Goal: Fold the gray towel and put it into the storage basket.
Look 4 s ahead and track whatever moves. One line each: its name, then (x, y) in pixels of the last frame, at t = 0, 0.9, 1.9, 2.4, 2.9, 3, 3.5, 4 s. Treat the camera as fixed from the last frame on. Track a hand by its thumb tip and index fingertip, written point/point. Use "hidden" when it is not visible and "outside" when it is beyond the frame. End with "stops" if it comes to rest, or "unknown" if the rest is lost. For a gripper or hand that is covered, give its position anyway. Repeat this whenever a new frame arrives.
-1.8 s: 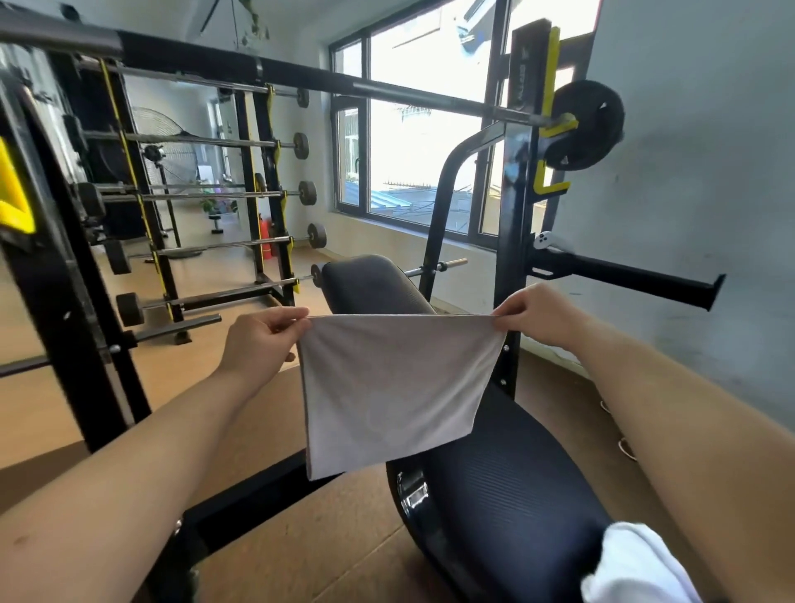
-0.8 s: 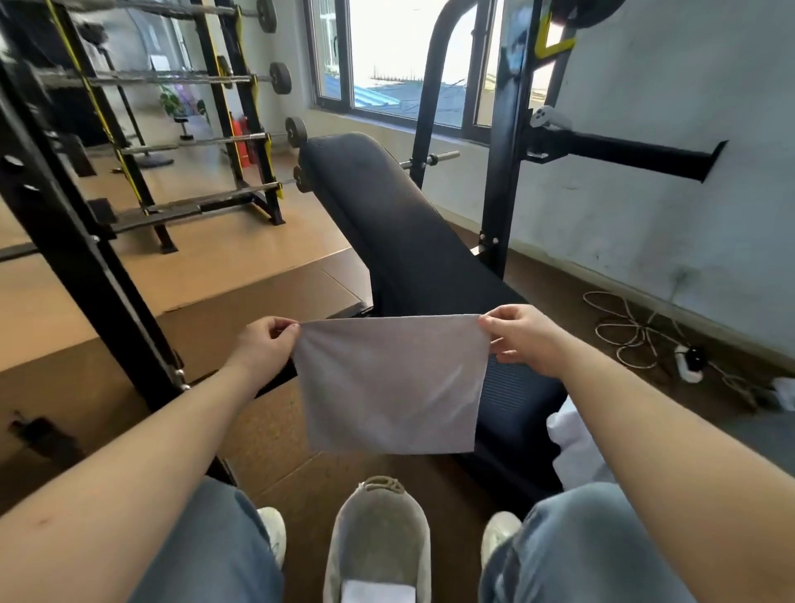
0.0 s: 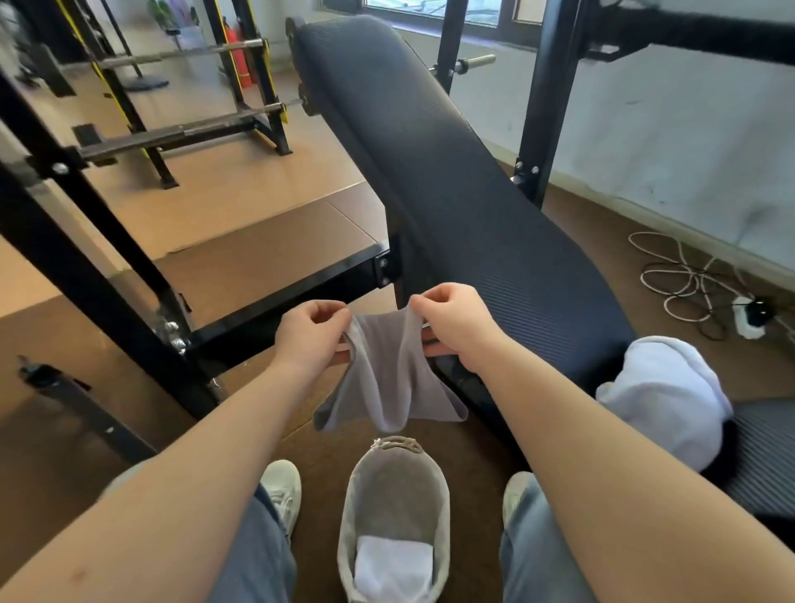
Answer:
light gray towel: (386, 370) (390, 377) (403, 363) (389, 350) (412, 364) (408, 360) (397, 357) (390, 343)
left hand: (345, 309)/(345, 305) (370, 310)/(372, 299) (353, 340)/(359, 333) (341, 306)/(353, 302) (374, 350)/(377, 337) (367, 336)/(372, 326) (351, 326)/(342, 313) (359, 335)/(362, 290)
right hand: (414, 298)/(413, 302) (377, 317)/(380, 316) (425, 312)/(415, 305) (439, 318)/(430, 311) (443, 307)/(439, 297) (438, 308)/(440, 296) (438, 315)/(448, 292) (439, 334)/(419, 300)

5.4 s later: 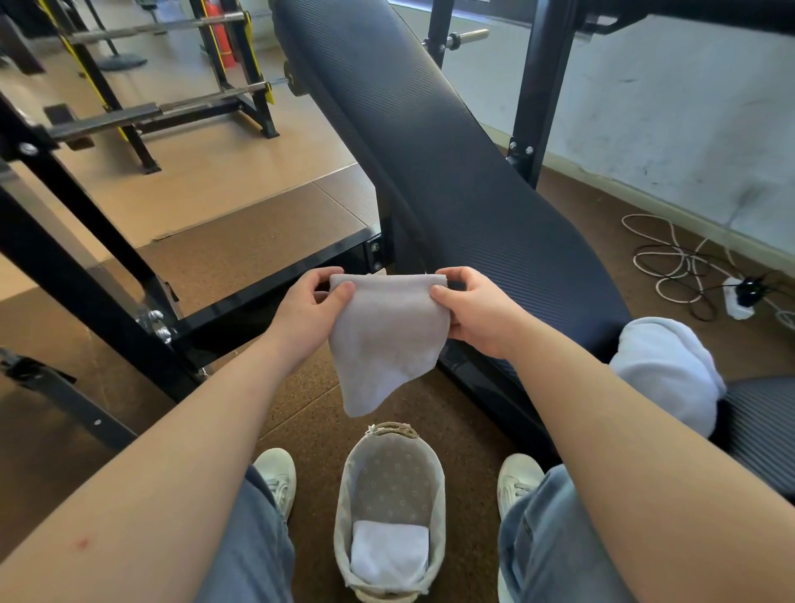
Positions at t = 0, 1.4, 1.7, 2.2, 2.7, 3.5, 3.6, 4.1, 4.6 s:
light gray towel: (386, 333) (392, 327) (391, 329) (404, 316) (395, 315) (386, 316) (387, 317) (390, 337) (391, 389)
left hand: (350, 278)/(345, 267) (366, 302)/(359, 281) (363, 299)/(358, 274) (370, 309)/(372, 283) (377, 327)/(364, 277) (366, 335)/(365, 291) (364, 334)/(360, 296) (362, 338)/(363, 314) (356, 403)/(363, 363)
right hand: (428, 288)/(433, 273) (430, 302)/(421, 269) (432, 311)/(421, 274) (444, 273)/(442, 253) (418, 312)/(414, 270) (424, 312)/(417, 282) (426, 314)/(419, 285) (430, 318)/(425, 307) (430, 405)/(419, 348)

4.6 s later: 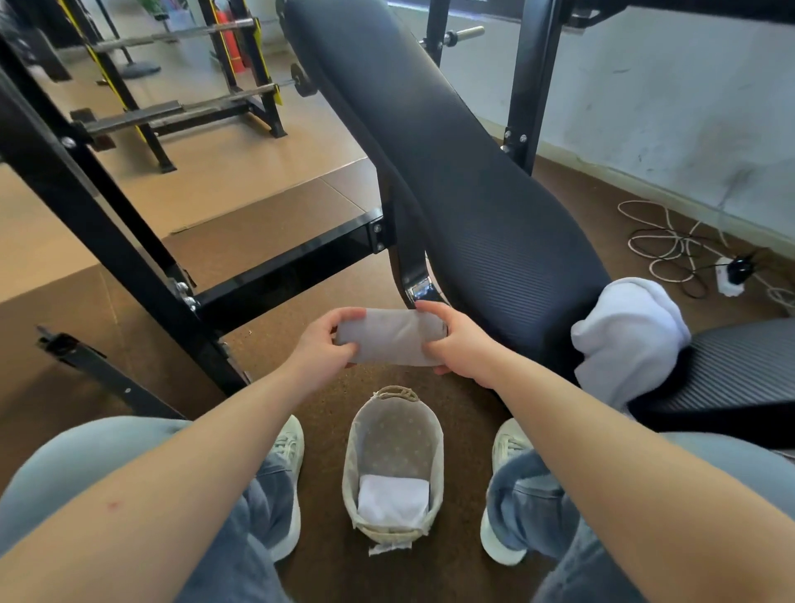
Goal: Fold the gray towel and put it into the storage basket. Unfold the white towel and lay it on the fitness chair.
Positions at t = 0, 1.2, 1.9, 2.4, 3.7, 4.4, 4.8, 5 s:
light gray towel: (390, 337) (393, 444) (393, 460) stops
long white towel: (630, 338) (630, 338) (630, 338) (630, 338) (630, 338) (630, 338) (612, 362) (611, 351)
left hand: (359, 345)/(364, 311) (367, 443)/(382, 423) (372, 458)/(380, 437) (379, 468)/(382, 442) (391, 443)/(389, 409) (483, 340)/(472, 289) (581, 326)/(573, 275) (605, 334)/(598, 287)
right hand: (424, 348)/(414, 301) (413, 445)/(406, 422) (408, 460)/(406, 444) (396, 478)/(395, 441) (423, 434)/(416, 393) (488, 322)/(505, 277) (617, 316)/(626, 277) (637, 335)/(647, 296)

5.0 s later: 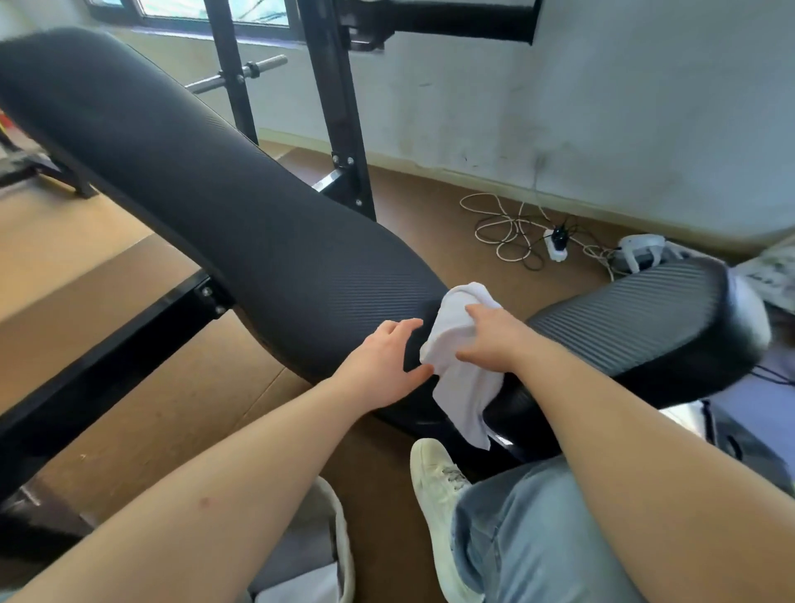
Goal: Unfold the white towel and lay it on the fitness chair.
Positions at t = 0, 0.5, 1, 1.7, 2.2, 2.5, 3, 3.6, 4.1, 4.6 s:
long white towel: (462, 361) (458, 361) (444, 373) (393, 357) (410, 358) (410, 358) (364, 332) (385, 318) (385, 326) (379, 352)
dark purple-gray towel: hidden hidden hidden (442, 336) (445, 333) (444, 330) (442, 291) (454, 337) (463, 356) (483, 340)
left hand: (434, 363)/(420, 313) (449, 342)/(440, 302) (433, 308)/(431, 326) (392, 304)/(379, 261) (446, 396)/(423, 313) (438, 373)/(422, 321) (362, 328)/(362, 309) (389, 351)/(385, 308) (369, 319)/(372, 300) (393, 353)/(389, 321)
right hand: (466, 350)/(469, 305) (481, 319)/(484, 318) (460, 327)/(447, 327) (455, 315)/(454, 296) (446, 359)/(468, 309) (455, 349)/(475, 315) (452, 304)/(463, 286) (469, 341)/(466, 285) (471, 347)/(471, 324) (419, 338)/(392, 296)

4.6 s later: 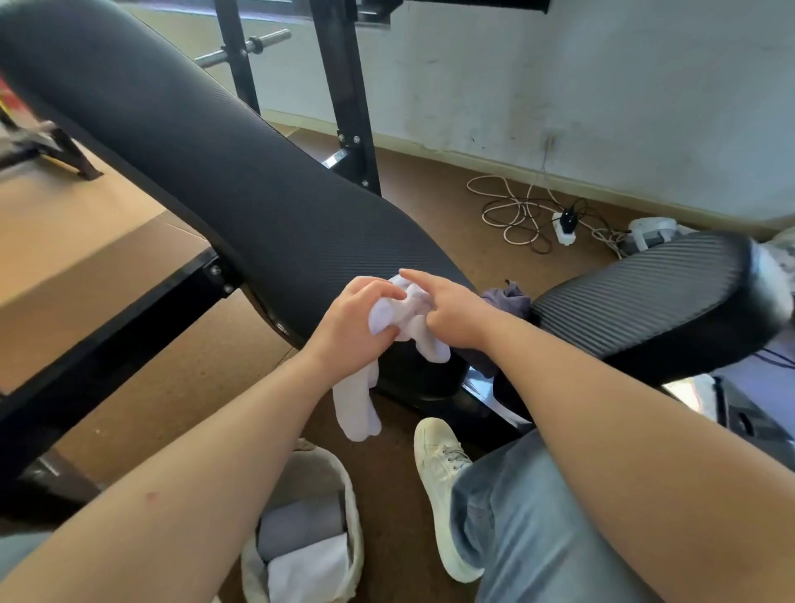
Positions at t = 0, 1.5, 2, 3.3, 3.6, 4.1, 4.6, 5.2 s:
long white towel: (388, 329) (299, 395) (244, 381) (268, 392) (268, 395) (267, 334) (289, 290) (305, 262)
left hand: (404, 327)/(401, 295) (174, 342)/(195, 338) (43, 350)/(83, 351) outside/(27, 368) outside/(4, 326) outside (47, 161)/(49, 161) (137, 111)/(141, 110)
right hand: (430, 313)/(402, 271) (337, 305)/(328, 321) (391, 286)/(384, 293) (445, 279)/(463, 290) (459, 284)/(446, 286) (429, 249)/(439, 261) (422, 230)/(429, 240) (413, 223)/(421, 233)

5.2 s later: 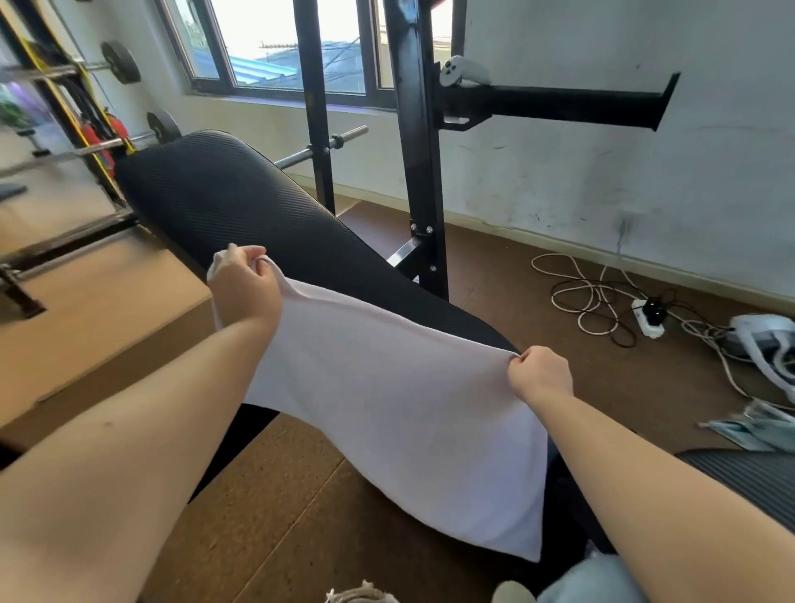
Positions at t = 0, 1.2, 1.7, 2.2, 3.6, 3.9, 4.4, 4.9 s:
long white towel: (404, 404) (391, 344) (390, 348) (380, 364) (331, 337) (328, 327) (329, 311) (334, 329)
left hand: (255, 255)/(257, 250) (371, 265)/(351, 244) (353, 265)/(347, 240) (274, 274)/(293, 243) (229, 232)/(241, 218) (232, 227)/(239, 211) (219, 210)/(225, 209) (255, 240)/(258, 233)
right hand: (517, 355)/(523, 363) (480, 336)/(506, 321) (478, 346)/(508, 337) (332, 295)/(344, 269) (282, 210)/(294, 187) (312, 206)/(296, 208) (300, 191)/(309, 181) (277, 209)/(284, 191)

